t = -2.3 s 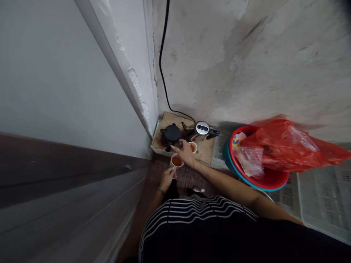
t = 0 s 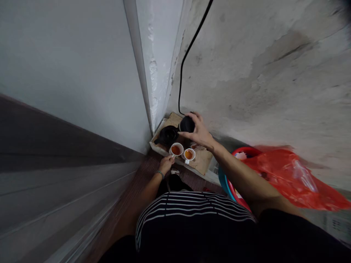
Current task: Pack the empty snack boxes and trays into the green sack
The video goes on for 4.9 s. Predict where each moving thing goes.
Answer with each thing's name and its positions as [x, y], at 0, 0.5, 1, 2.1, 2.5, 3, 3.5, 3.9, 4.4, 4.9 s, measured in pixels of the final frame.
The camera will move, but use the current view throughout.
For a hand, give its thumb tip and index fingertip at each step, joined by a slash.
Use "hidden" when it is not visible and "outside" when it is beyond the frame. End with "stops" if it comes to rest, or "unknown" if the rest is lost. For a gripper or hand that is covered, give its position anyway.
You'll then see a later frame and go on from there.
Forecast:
black teapot: [168, 135] [168, 135] [173, 133] [184, 146] [183, 144] [186, 144] [187, 145] [188, 140] [178, 134] [169, 145]
black teapot lid with infuser: [186, 125] [218, 161] [226, 182] [235, 181] [237, 180] [235, 176] [232, 172] [228, 171] [203, 143] [170, 138]
left hand: [175, 157]/[175, 159] [177, 155]/[176, 159] [167, 140]/[163, 139] [175, 148]/[168, 147] [176, 147]/[167, 143] [176, 146]/[168, 142] [173, 147]/[168, 144] [175, 144]/[165, 144] [173, 141]/[167, 143] [171, 148]/[168, 149]
right hand: [179, 133]/[183, 115] [210, 166]/[218, 152] [217, 185]/[225, 173] [223, 183]/[227, 170] [224, 182]/[229, 170] [221, 178]/[226, 166] [218, 176]/[222, 163] [213, 176]/[217, 161] [190, 156]/[191, 134] [177, 147]/[164, 131]

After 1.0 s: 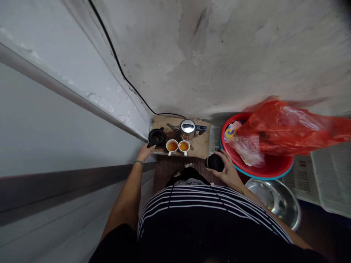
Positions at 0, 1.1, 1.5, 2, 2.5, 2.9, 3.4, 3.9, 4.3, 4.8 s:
black teapot: [157, 137] [165, 146] [166, 145] [167, 144] [167, 144] [164, 140] [156, 138] [156, 150] [159, 154] [168, 168]
black teapot lid with infuser: [215, 162] [222, 158] [224, 156] [220, 153] [216, 151] [211, 152] [172, 139] [151, 145] [154, 149] [162, 161]
left hand: [155, 145]/[152, 146] [160, 151]/[153, 153] [161, 149]/[154, 149] [162, 148]/[154, 147] [159, 150]/[154, 150] [158, 148]/[150, 151] [158, 145]/[156, 148] [162, 151]/[161, 152] [164, 154]/[159, 152] unknown
right hand: [207, 169]/[213, 153] [213, 163]/[216, 150] [214, 162]/[218, 149] [211, 159]/[214, 146] [207, 159]/[209, 145] [203, 161]/[203, 145] [173, 153]/[166, 134] [166, 147]/[148, 140] [168, 146]/[153, 144] unknown

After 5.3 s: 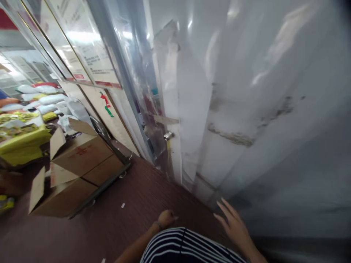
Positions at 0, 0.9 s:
left hand: [179, 216]/[175, 218] [151, 130]/[155, 132]
right hand: [221, 215]/[216, 203] [162, 126]/[159, 124]

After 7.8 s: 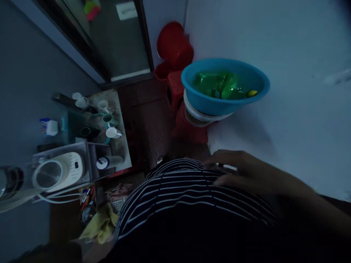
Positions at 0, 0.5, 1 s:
right hand: [213, 181]/[202, 167] [222, 188]/[217, 206] [215, 167]/[224, 181]

